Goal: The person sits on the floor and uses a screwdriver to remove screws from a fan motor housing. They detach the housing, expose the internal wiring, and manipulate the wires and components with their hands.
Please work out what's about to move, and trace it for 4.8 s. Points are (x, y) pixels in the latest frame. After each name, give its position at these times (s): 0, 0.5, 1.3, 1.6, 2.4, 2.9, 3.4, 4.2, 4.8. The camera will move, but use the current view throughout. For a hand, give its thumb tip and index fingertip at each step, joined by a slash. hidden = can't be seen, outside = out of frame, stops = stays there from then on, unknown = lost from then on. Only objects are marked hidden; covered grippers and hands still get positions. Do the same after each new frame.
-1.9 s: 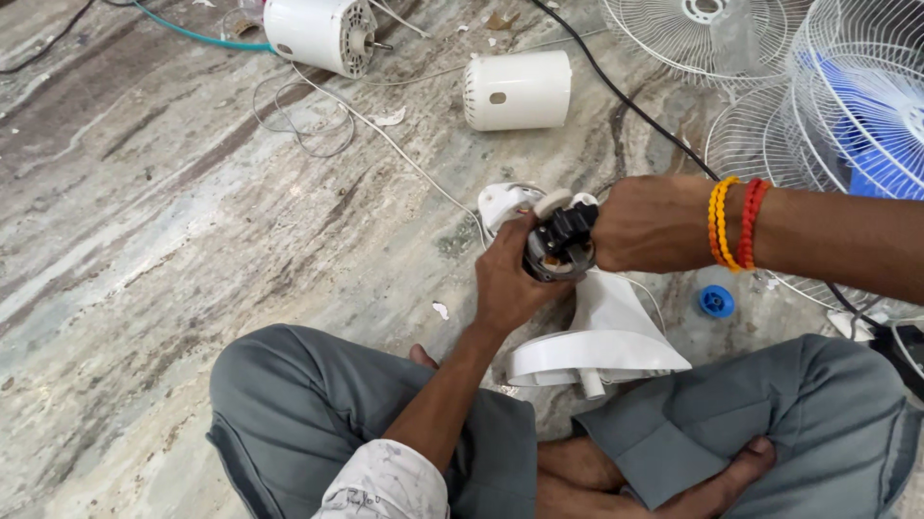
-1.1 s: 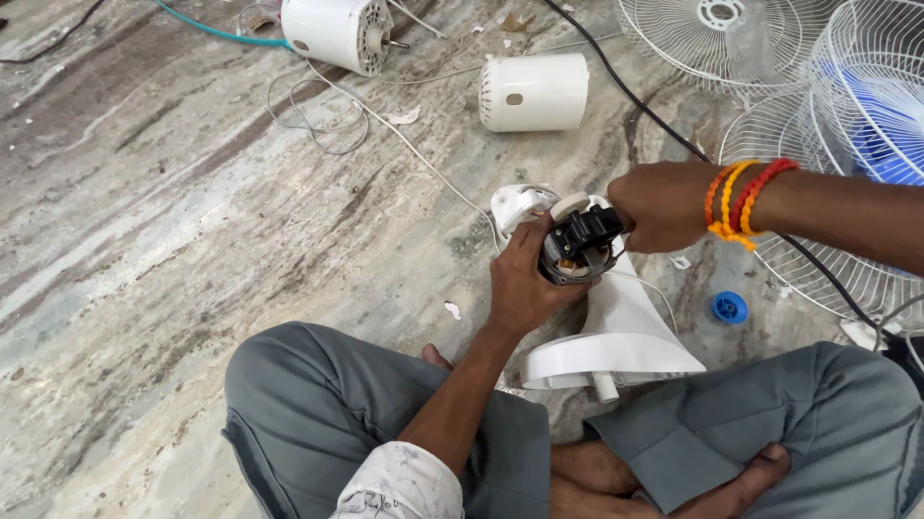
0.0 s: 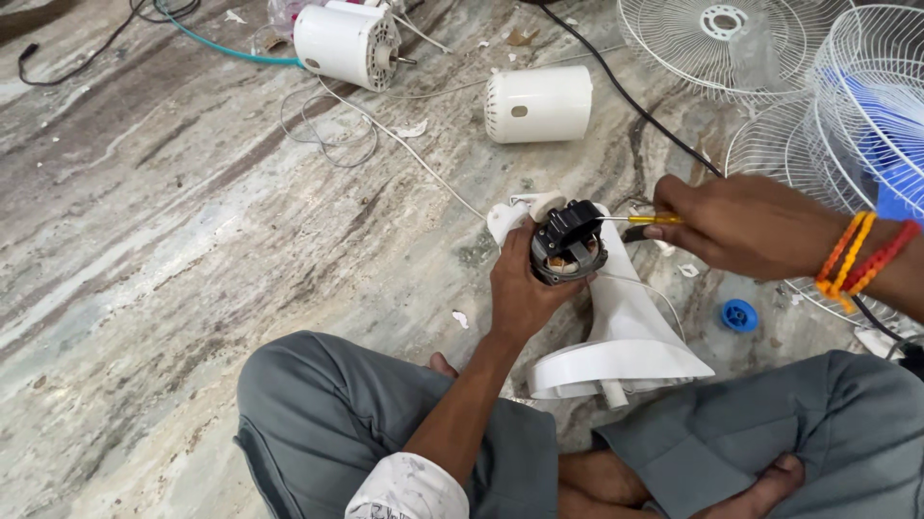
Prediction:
grey metal fan motor with black gearbox: (566, 245) (570, 245) (569, 246) (568, 243) (578, 255) (576, 253) (574, 252) (542, 237) (518, 223)
yellow-handled screwdriver: (645, 219) (654, 219) (618, 213) (651, 237) (665, 271) (648, 276) (647, 281) (673, 298) (673, 298)
white plastic fan stand housing: (627, 340) (627, 340) (627, 340) (627, 340) (627, 340) (627, 340) (627, 340) (623, 334) (620, 317)
left hand: (591, 274)/(537, 219) (590, 278)/(538, 213) (590, 280)/(535, 216) (589, 276)/(540, 217) (586, 300)/(545, 225) (583, 298)/(540, 222) (590, 296)/(537, 223) (570, 273)/(525, 226) (547, 256)/(511, 221)
right hand: (651, 241)/(673, 219) (621, 231)/(678, 241) (591, 228)/(629, 242) (638, 253)/(650, 268) (661, 283)/(666, 278) (650, 288)/(657, 278) (662, 281)/(658, 273) (596, 387)/(593, 329) (625, 348)/(599, 315)

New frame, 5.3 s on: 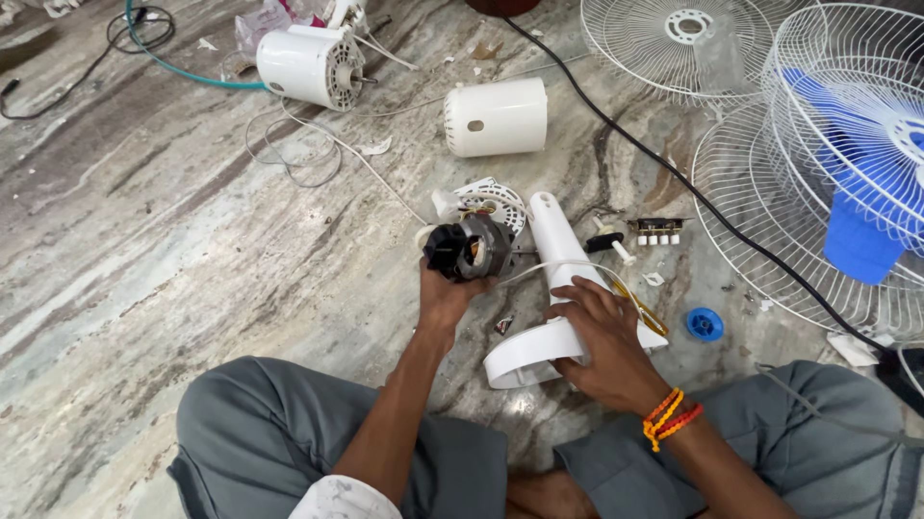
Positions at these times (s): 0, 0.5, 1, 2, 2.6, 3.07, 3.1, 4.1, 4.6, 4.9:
grey metal fan motor with black gearbox: (471, 248) (459, 256) (470, 257) (432, 238) (427, 242) (426, 246) (425, 246) (446, 227) (491, 228) (508, 230)
left hand: (496, 284)/(477, 249) (470, 252)/(427, 261) (478, 246)/(424, 260) (396, 227)/(422, 221) (385, 226)/(420, 214) (377, 229)/(423, 216) (377, 229)/(423, 216) (392, 218)/(422, 204) (442, 232)/(455, 217) (450, 241)/(463, 225)
right hand: (558, 366)/(549, 318) (557, 347)/(561, 295) (544, 280)/(549, 265) (513, 272)/(507, 253) (498, 278)/(506, 294) (502, 260)/(504, 261) (502, 255)/(504, 255) (438, 285)/(486, 203) (469, 272)/(482, 245) (486, 257)/(491, 249)

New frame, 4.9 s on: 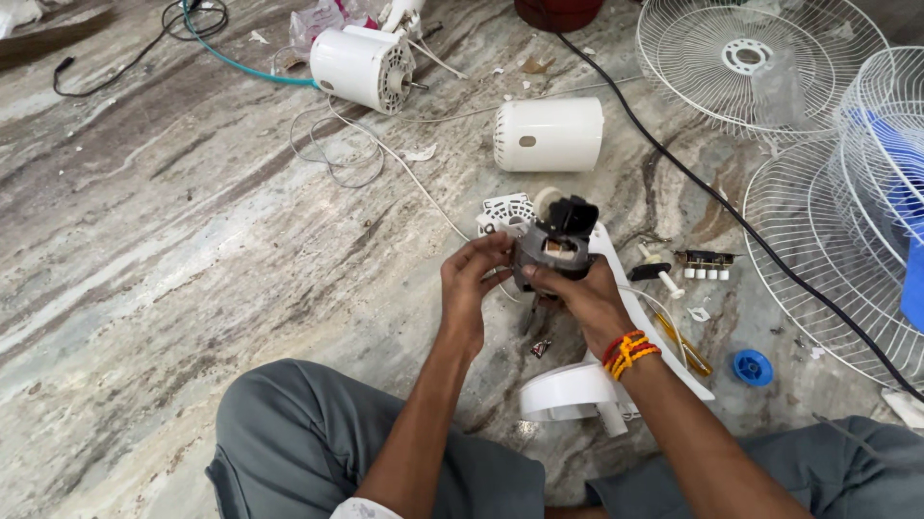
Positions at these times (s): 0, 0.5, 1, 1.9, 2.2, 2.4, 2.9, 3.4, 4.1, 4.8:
grey metal fan motor with black gearbox: (554, 247) (533, 252) (523, 246) (526, 245) (524, 244) stops
black gearbox cover with white knob: (653, 271) (653, 271) (653, 271) (645, 261) (645, 264) (650, 269) (598, 236) (539, 237) (529, 227) (526, 227)
left hand: (493, 253)/(506, 237) (552, 283)/(513, 236) (544, 276)/(499, 238) (549, 275)/(496, 233) (549, 275)/(497, 236) (546, 277)/(492, 237) (529, 276)/(488, 235) stops
right hand: (529, 272)/(534, 264) (546, 315)/(542, 270) (663, 267)/(663, 242) (646, 286)/(644, 252) (649, 277)/(644, 259) (652, 277)/(653, 262) (608, 246)/(613, 228) (558, 242)/(562, 231) (544, 229)/(553, 219) (514, 233)/(556, 200)

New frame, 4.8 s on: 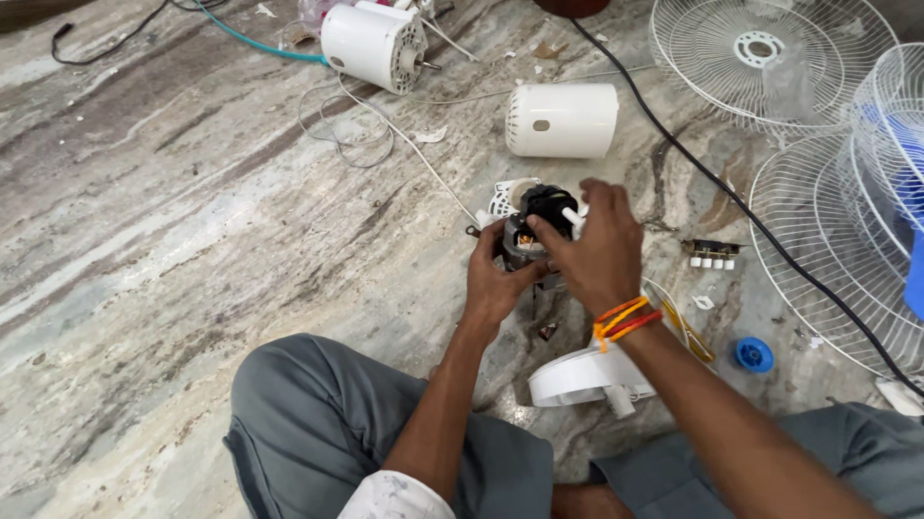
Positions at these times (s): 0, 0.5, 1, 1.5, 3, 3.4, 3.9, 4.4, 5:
grey metal fan motor with black gearbox: (534, 235) (534, 233) (534, 235) (533, 235) (533, 254) stops
black gearbox cover with white knob: (557, 213) (554, 210) (549, 207) (552, 208) (540, 216) stops
left hand: (552, 266)/(512, 221) (547, 266)/(513, 223) (551, 268)/(520, 228) (550, 265)/(512, 225) (528, 224)/(508, 195) (529, 225)/(504, 198) (530, 231)/(510, 197) stops
right hand: (535, 222)/(578, 190) (531, 222)/(573, 195) (529, 223)/(558, 206) (528, 227)/(568, 198) (560, 229)/(558, 211) (558, 222)/(555, 210) (556, 227)/(547, 200) (555, 225)/(549, 204) (553, 222)/(540, 197)

